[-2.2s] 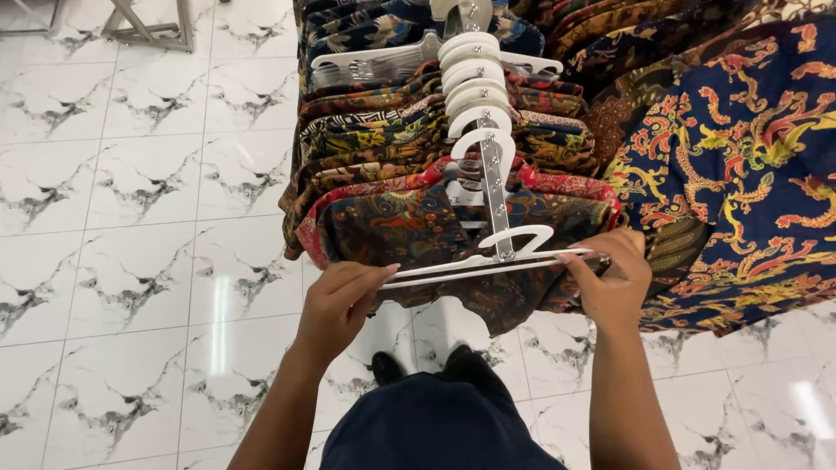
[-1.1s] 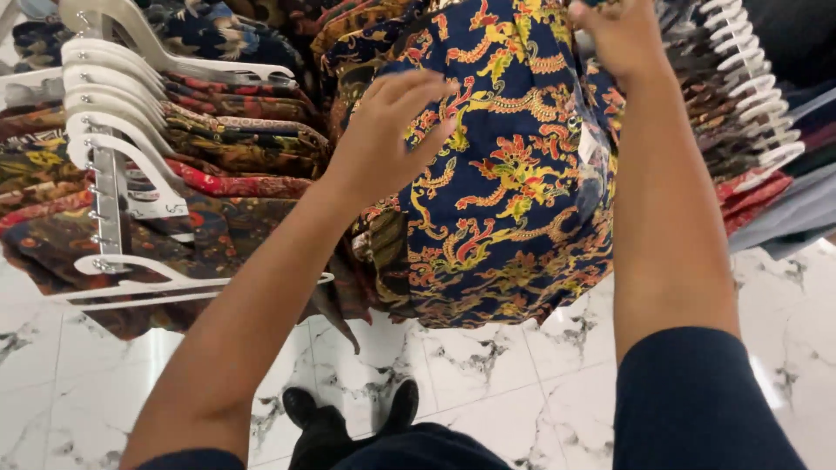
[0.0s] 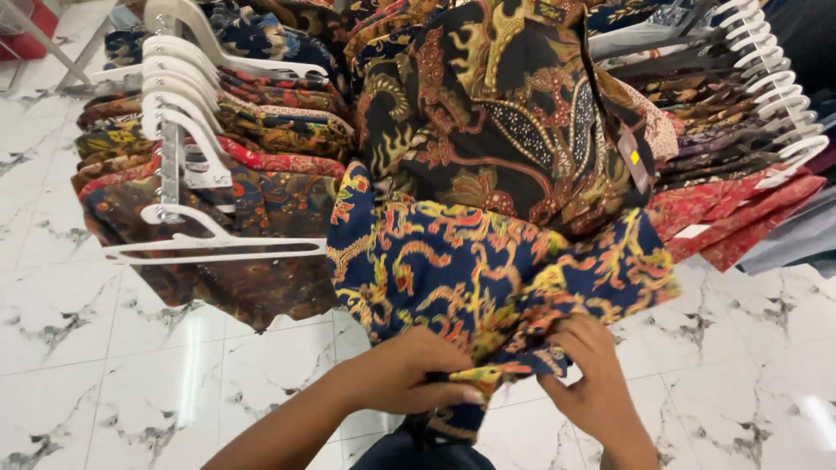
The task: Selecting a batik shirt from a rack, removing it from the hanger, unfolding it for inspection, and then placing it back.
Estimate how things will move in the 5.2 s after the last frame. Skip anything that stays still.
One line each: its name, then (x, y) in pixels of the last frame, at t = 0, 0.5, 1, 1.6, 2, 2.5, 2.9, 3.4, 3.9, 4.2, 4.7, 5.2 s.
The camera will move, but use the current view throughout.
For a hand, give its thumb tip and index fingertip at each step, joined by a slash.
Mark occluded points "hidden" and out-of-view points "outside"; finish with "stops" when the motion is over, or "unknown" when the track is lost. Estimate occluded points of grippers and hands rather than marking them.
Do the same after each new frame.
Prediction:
navy batik shirt with yellow and red pattern: (477, 287) outside outside (316, 444) (308, 421) (292, 376) (309, 424) (316, 438) (303, 447) (294, 346) (267, 459) (256, 425)
left hand: (477, 399)/(469, 398) outside outside (229, 452)/(226, 437) outside (227, 464)/(233, 454) (207, 409)/(209, 385) (223, 418)/(224, 417) (231, 454)/(234, 451) (202, 415)/(209, 397) (197, 464)/(222, 418) (215, 435)/(215, 433)
right hand: (538, 364)/(548, 347) outside outside (396, 409)/(393, 399) (385, 462)/(387, 452) (380, 447)/(380, 432) (389, 367)/(374, 350) (386, 412)/(391, 405) (383, 432)/(391, 428) (363, 378)/(367, 365) (311, 432)/(328, 441) (307, 432)/(310, 417)

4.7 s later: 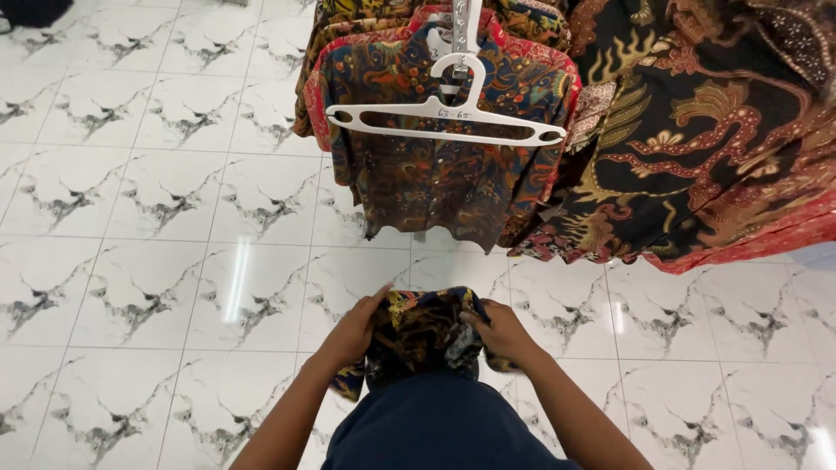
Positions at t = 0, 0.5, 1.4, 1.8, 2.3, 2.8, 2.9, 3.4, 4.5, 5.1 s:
white plastic hanger: (451, 116) (451, 116) (445, 114) (445, 118) (497, 130) (520, 251) (517, 258) (525, 266) (487, 285) (491, 284)
navy batik shirt with yellow and red pattern: (425, 329) (430, 295) (439, 310) (425, 292) (430, 282) (430, 283) (432, 280) (445, 277) (418, 294) (443, 299)
left hand: (368, 321)/(391, 287) (396, 296)/(394, 295) (447, 290)/(441, 295) (432, 284)/(424, 293) (424, 269)/(426, 271) (411, 252)/(415, 250) (413, 250)/(418, 248) (442, 264)/(449, 260) (464, 278)/(461, 274) (435, 287)/(425, 268)
right hand: (466, 314)/(476, 325) (482, 307)/(481, 296) (514, 140)/(518, 121) (462, 117)/(468, 105) (506, 143)/(509, 133) (528, 255)/(535, 257) (528, 262)/(535, 264) (529, 274)/(539, 276) (490, 295)/(485, 259) (502, 292)/(501, 287)

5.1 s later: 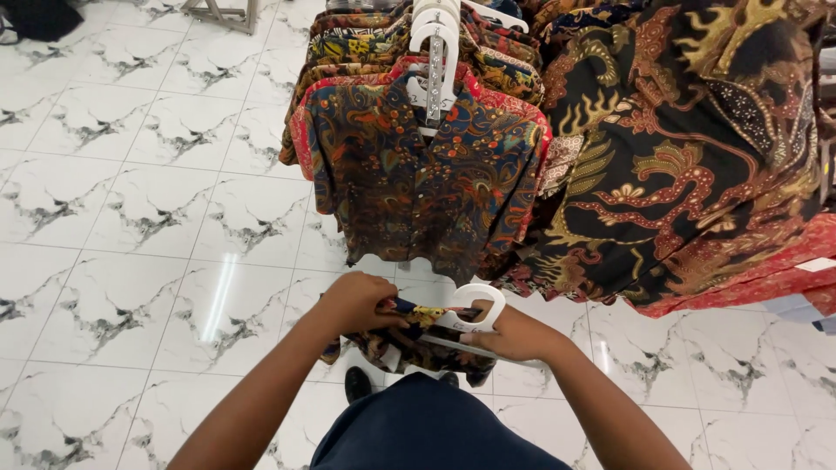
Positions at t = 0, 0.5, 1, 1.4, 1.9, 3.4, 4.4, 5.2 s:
white plastic hanger: (457, 324) (487, 306) (466, 307) (476, 303) (446, 269) (392, 250) (446, 224) (432, 173)
navy batik shirt with yellow and red pattern: (408, 337) (405, 307) (382, 294) (389, 295) (418, 295) (408, 261) (426, 263) (423, 230)
left hand: (402, 324)/(394, 304) (355, 282)/(349, 264) (333, 280)/(333, 261) (267, 274)/(267, 258) (398, 256)/(412, 232) (360, 214)/(366, 208) (396, 215)/(392, 208) (387, 183)/(381, 166)
right hand: (464, 334)/(465, 329) (488, 322)/(496, 332) (465, 315)/(486, 327) (482, 301)/(485, 298) (447, 261)/(452, 272) (499, 282)/(497, 290) (468, 275)/(486, 256) (485, 190)/(507, 194)

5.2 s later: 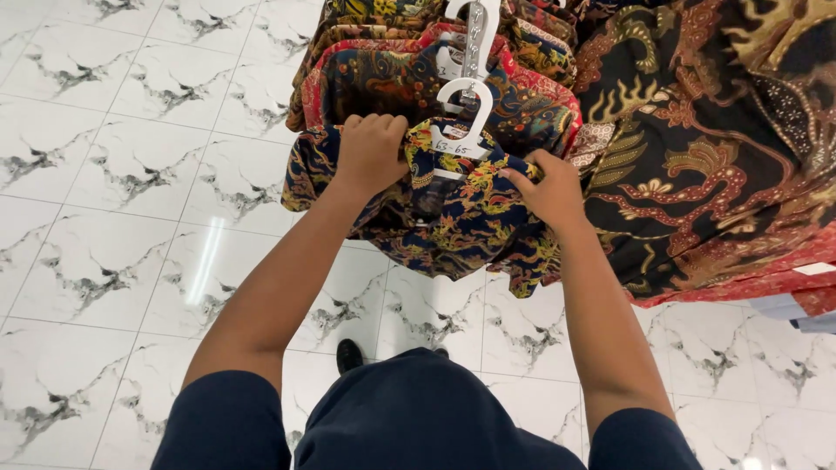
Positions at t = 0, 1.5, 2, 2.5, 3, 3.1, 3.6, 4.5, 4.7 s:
navy batik shirt with yellow and red pattern: (438, 209) (432, 197) (431, 195) (422, 204) (430, 192) (428, 192) (428, 206) (435, 204) (435, 208)
left hand: (403, 157)/(399, 137) (283, 321)/(283, 322) (339, 303)/(339, 302) (348, 310)/(347, 307) (360, 315)/(360, 313) (367, 310)/(367, 307) (414, 281)/(411, 257) stops
right hand: (506, 171)/(528, 176) (407, 221)/(412, 235) (413, 240)/(417, 239) (403, 270)/(417, 272) (432, 227)/(434, 241) (426, 243)/(428, 254) (420, 297)/(429, 301) (433, 281)/(440, 303) (434, 279)/(435, 296)

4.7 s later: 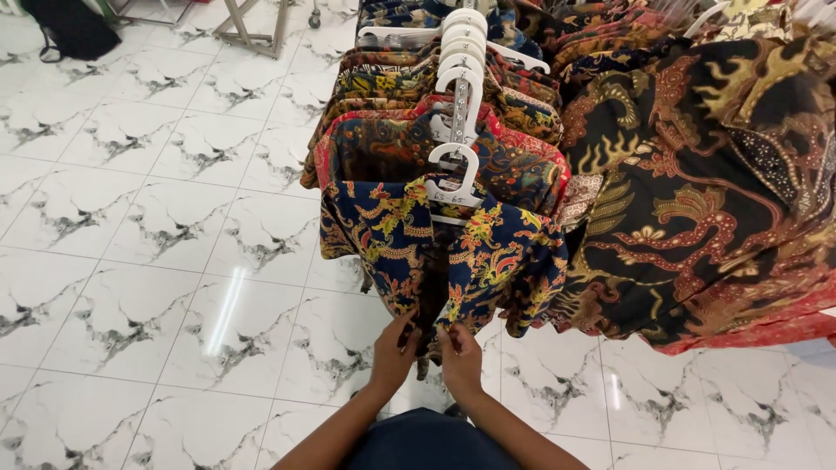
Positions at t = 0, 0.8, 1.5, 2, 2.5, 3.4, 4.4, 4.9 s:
left hand: (417, 332)/(415, 311) (416, 318)/(417, 311) (427, 314)/(428, 312) (434, 318)/(434, 317) (437, 318)/(439, 315) (431, 319)/(434, 312) (434, 322)/(434, 318) (437, 323)/(438, 319)
right hand: (441, 328)/(442, 345) (444, 324)/(441, 329) (440, 321)/(444, 331) (445, 324)/(443, 322) (443, 324)/(444, 319) (440, 323)/(442, 320) (447, 328)/(461, 304) (445, 328)/(459, 303)

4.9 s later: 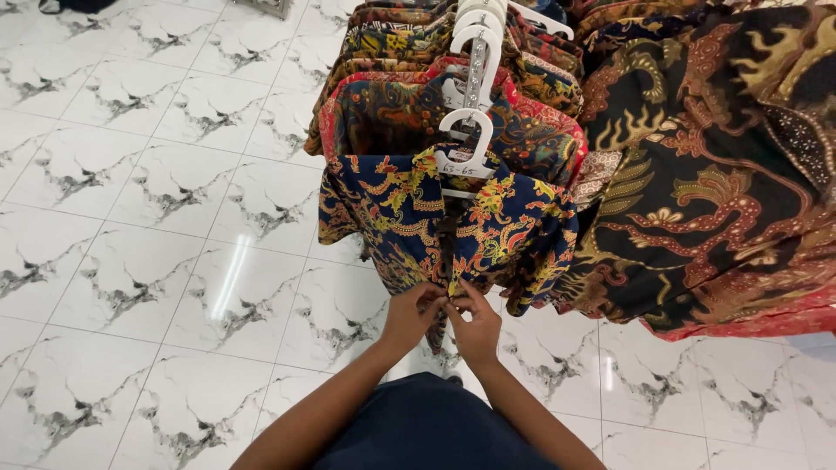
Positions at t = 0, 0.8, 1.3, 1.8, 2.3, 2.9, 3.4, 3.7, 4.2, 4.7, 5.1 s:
right hand: (447, 302)/(462, 278) (454, 302)/(467, 283) (450, 306)/(462, 290) (451, 303)/(466, 282) (449, 304)/(467, 286) (451, 303)/(463, 288) (450, 301)/(461, 287) (448, 304)/(458, 293) (449, 308)/(467, 295) (457, 313)/(473, 291) (454, 313)/(459, 293)

